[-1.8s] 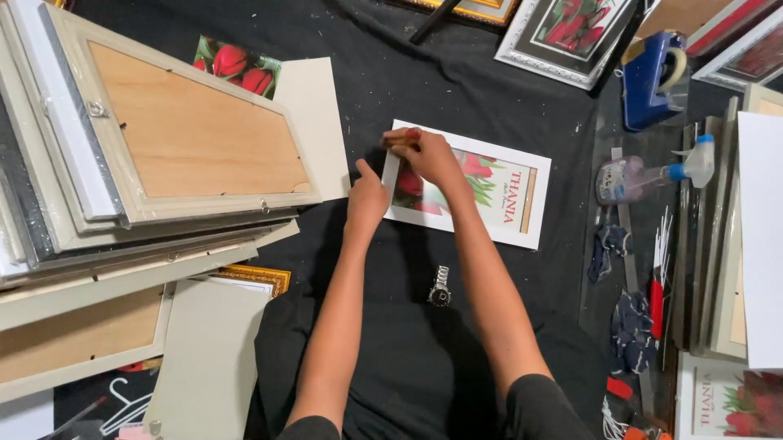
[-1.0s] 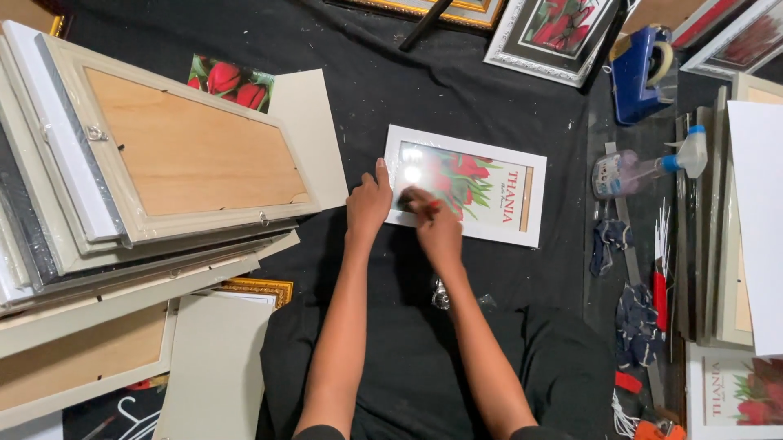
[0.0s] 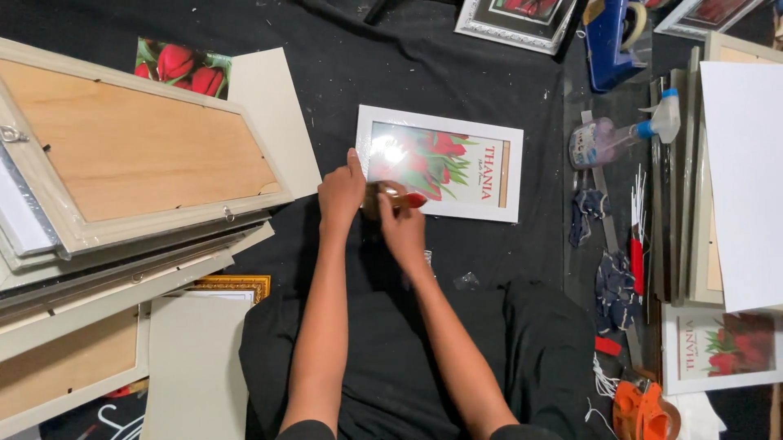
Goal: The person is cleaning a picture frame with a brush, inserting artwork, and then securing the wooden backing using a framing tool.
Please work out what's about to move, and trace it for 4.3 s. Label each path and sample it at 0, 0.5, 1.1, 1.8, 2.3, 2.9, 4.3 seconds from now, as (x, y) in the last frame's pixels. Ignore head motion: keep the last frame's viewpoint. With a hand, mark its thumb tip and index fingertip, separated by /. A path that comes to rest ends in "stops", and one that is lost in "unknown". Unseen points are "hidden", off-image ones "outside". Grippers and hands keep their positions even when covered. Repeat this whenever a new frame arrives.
paintbrush with red-tipped wooden handle: (394, 199) (478, 180) (537, 168) (451, 132) (419, 111) (540, 134) (401, 199)
right hand: (379, 192)/(384, 180) (480, 175)/(479, 172) (528, 163)/(538, 154) (443, 130)/(448, 121) (414, 110)/(422, 100) (538, 129)/(546, 120) (389, 192)/(395, 180)

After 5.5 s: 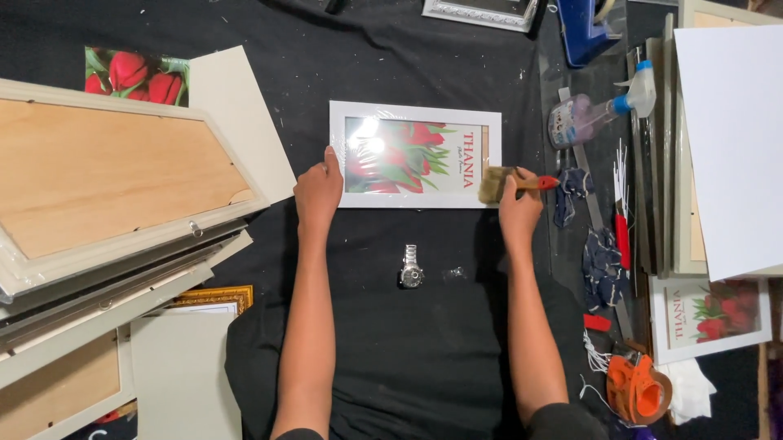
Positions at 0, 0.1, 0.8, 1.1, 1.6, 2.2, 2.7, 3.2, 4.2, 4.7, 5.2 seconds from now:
paintbrush with red-tipped wooden handle: (515, 183) (499, 186) (519, 175) (534, 185) (359, 179) (437, 144) (439, 111) (402, 110) (401, 111) (342, 119) (349, 141)
left hand: (331, 151)/(335, 174) (330, 151)/(338, 178) (333, 153)/(334, 175) (334, 156)/(333, 175) (328, 149)/(332, 175) (334, 149)/(333, 170) (328, 149)/(331, 191) (331, 150)/(338, 189) (330, 151)/(336, 174) (314, 146)/(319, 167) (312, 145)/(308, 160)
right hand: (507, 180)/(514, 170) (495, 186)/(500, 176) (504, 176)/(510, 171) (524, 184)/(527, 171) (338, 184)/(340, 167) (440, 134)/(446, 125) (434, 106)/(433, 97) (415, 118)/(410, 95) (405, 114)/(404, 94) (329, 127)/(338, 127) (340, 144)/(338, 132)

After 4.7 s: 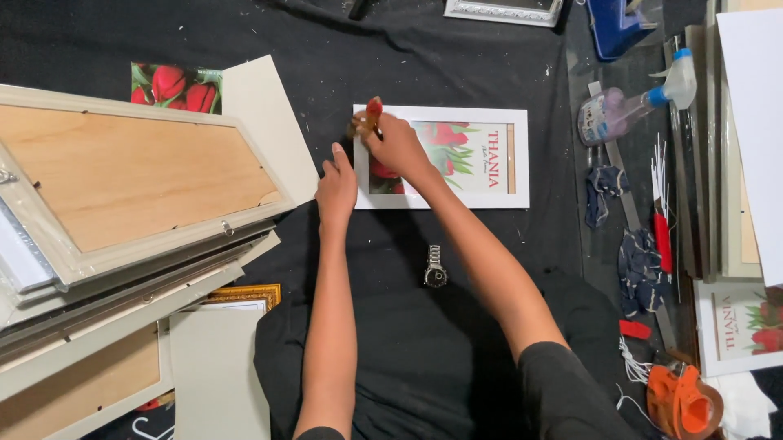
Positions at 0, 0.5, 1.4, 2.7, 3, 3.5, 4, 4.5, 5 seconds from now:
paintbrush with red-tipped wooden handle: (366, 120) (372, 141) (369, 199) (479, 113) (366, 107) (442, 125) (498, 135) (351, 142) (476, 154)
right hand: (354, 128)/(362, 128) (364, 145)/(362, 133) (359, 198)/(359, 182) (491, 120)/(488, 100) (354, 105)/(358, 90) (463, 121)/(462, 96) (499, 125)/(503, 119) (341, 147)/(343, 131) (483, 152)/(482, 141)

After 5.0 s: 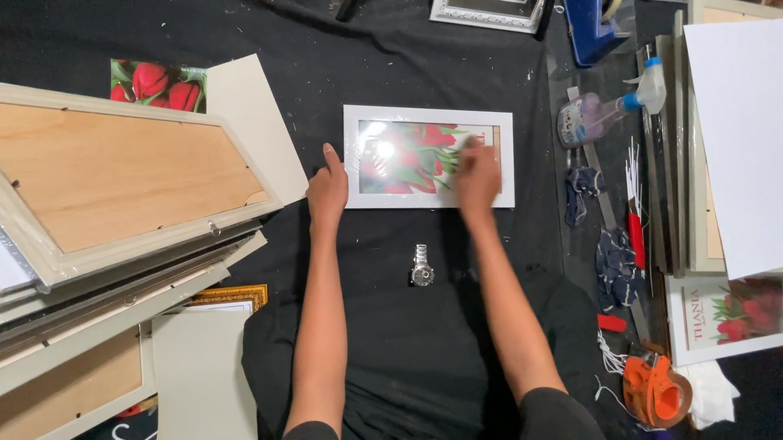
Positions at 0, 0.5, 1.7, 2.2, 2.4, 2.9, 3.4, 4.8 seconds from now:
paintbrush with red-tipped wooden handle: (469, 155) (518, 180) (560, 202) stops
clear spray bottle with blue collar: (599, 115) (599, 115) (601, 112) (487, 208) (464, 212) (478, 210) (571, 159) (507, 82)
small dark blue cloth: (581, 188) (581, 188) (581, 188) (581, 188) (581, 188) (581, 188) (581, 188) (602, 187)
left hand: (332, 148)/(345, 170) (328, 148)/(342, 167) (354, 162)/(346, 169) stops
right hand: (470, 153)/(469, 143) (506, 170)/(511, 162) (609, 92)/(620, 98) (474, 171)/(481, 161) (440, 185)/(448, 169) (457, 192)/(468, 184) (588, 119)/(594, 129) (593, 191)/(601, 190)

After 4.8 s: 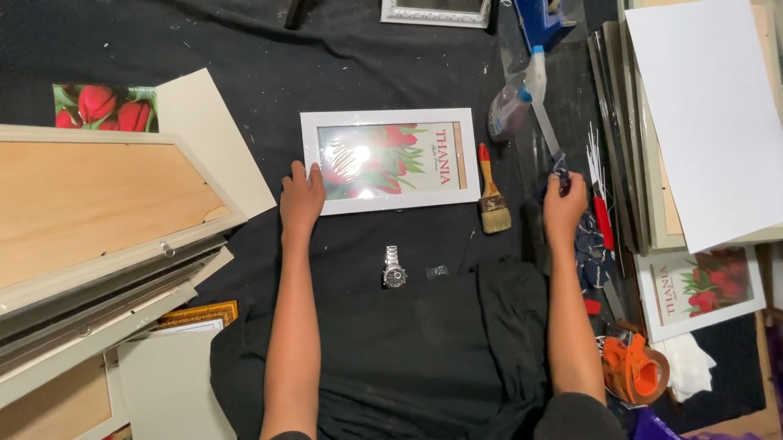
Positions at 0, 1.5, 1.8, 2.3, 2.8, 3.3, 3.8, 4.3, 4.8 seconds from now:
small dark blue cloth: (560, 172) (452, 136) (417, 144) (431, 180) (429, 195) (369, 160) (369, 171) (416, 178) (455, 180)
left hand: (314, 167)/(308, 174) (312, 176)/(303, 169) (323, 197)/(303, 179) (340, 217)/(305, 200) stops
right hand: (554, 177)/(562, 175) (458, 146)/(457, 134) (424, 159)/(418, 143) (435, 195)/(434, 184) (430, 200)/(432, 191) (374, 174)/(366, 160) (384, 187)/(368, 171) (420, 195)/(416, 177) (465, 193)/(463, 183)

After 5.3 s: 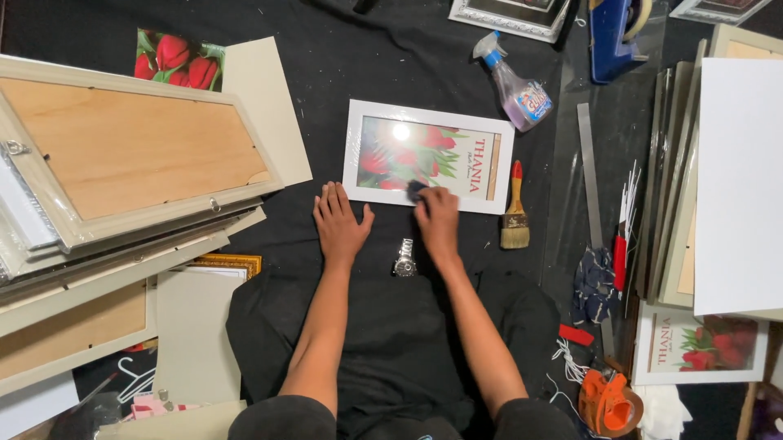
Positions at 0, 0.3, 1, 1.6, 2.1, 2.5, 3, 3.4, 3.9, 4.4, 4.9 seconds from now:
small dark blue cloth: (417, 191) (422, 194) (355, 136) (349, 116) (359, 143) (345, 185) (473, 137) (340, 111) (500, 122) (499, 117) (507, 124)
right hand: (421, 204)/(419, 194) (424, 208)/(424, 200) (364, 143)/(359, 137) (355, 124)/(354, 119) (366, 148)/(363, 143) (349, 187)/(344, 181) (488, 128)/(496, 121) (351, 124)/(342, 109) (499, 134)/(505, 123) (505, 128)/(508, 115) (517, 139)/(517, 127)

